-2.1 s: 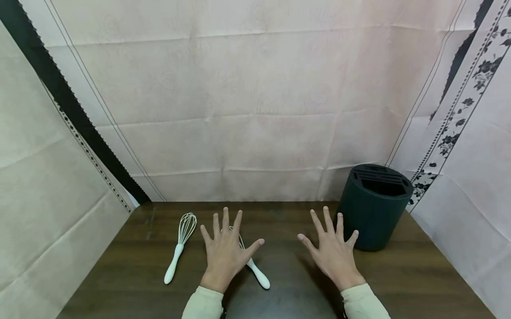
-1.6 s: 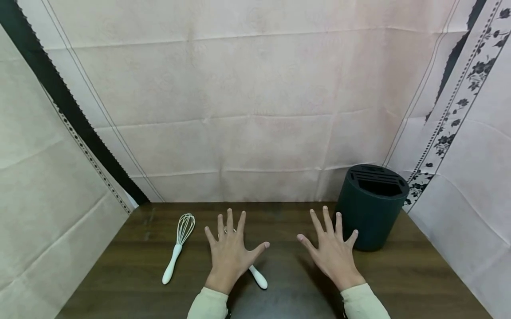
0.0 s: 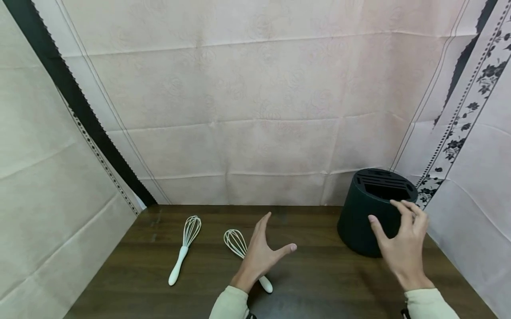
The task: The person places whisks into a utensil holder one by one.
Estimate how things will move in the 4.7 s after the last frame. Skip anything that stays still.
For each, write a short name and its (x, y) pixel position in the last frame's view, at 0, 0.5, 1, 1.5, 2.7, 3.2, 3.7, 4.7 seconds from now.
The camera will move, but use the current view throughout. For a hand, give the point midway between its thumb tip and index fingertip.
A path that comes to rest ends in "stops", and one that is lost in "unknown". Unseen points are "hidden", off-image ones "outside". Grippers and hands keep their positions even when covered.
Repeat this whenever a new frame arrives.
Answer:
dark green utensil holder: (375, 213) (375, 213) (374, 215) (362, 219) (317, 224) (304, 222) (292, 213) (289, 211)
left hand: (281, 227) (285, 226) (297, 224) (309, 229) (299, 225) (286, 223) (276, 214) (264, 213)
right hand: (380, 208) (398, 192) (396, 192) (383, 196) (330, 204) (319, 201) (305, 193) (302, 183)

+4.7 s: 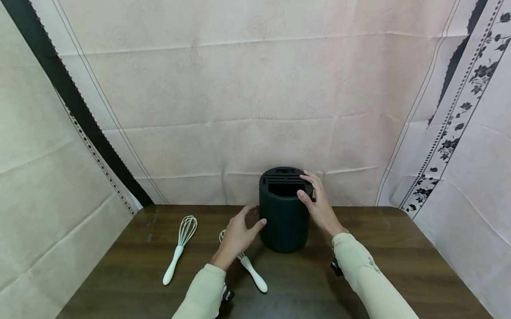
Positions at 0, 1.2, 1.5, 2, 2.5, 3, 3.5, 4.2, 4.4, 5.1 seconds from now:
white whisk: (243, 259) (243, 259) (243, 259) (238, 259) (235, 249) (238, 249) (238, 249) (239, 250) (238, 249) (241, 230)
left hand: (259, 212) (227, 242) (229, 241) (225, 235) (228, 221) (231, 219) (227, 230) (238, 249) (237, 247) (240, 228)

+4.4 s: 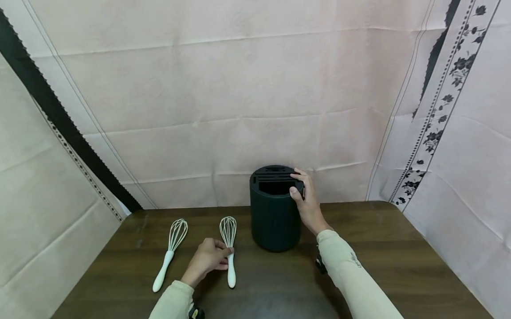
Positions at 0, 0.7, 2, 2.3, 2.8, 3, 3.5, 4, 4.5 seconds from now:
white whisk: (230, 252) (232, 231) (241, 171) (243, 163) (257, 153) (263, 154) (279, 170) (281, 178) (285, 182)
left hand: (229, 250) (231, 230) (240, 174) (244, 164) (257, 152) (263, 153) (275, 161) (274, 165) (286, 168)

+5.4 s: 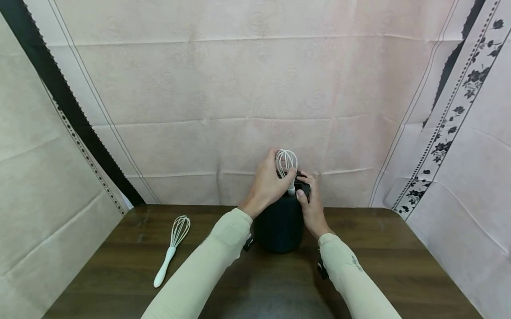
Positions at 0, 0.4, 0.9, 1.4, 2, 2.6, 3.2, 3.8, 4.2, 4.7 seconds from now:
white whisk: (172, 249) (172, 249) (172, 249) (172, 249) (172, 249) (172, 249) (172, 249) (176, 254) (182, 252) (186, 252)
left hand: (286, 158) (292, 170) (293, 175) (294, 172) (239, 165) (180, 203) (167, 240) (174, 246) (178, 245) (183, 242)

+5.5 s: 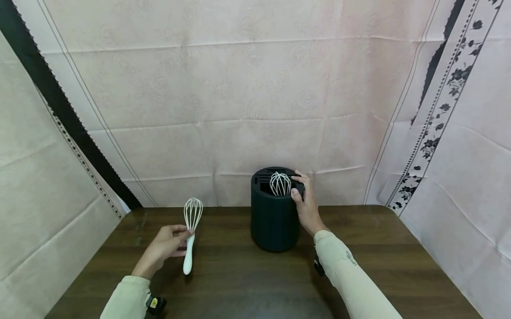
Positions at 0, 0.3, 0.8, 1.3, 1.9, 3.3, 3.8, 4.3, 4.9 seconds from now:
white whisk: (191, 235) (196, 229) (202, 222) (211, 215) (224, 205) (245, 163) (251, 161) (254, 170) (257, 179)
left hand: (190, 230) (194, 225) (202, 218) (211, 211) (222, 200) (243, 162) (249, 160) (250, 164) (249, 156)

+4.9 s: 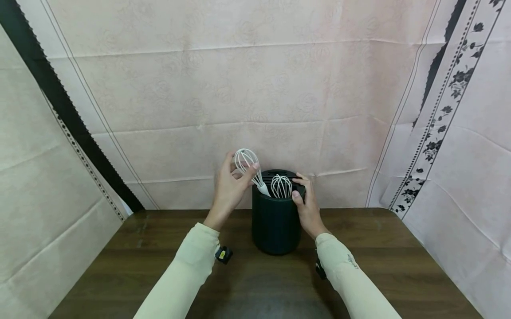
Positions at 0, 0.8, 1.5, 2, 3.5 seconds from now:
white whisk: (258, 181) (267, 189) stops
left hand: (250, 158) (263, 166) (268, 171) (268, 175) (250, 191)

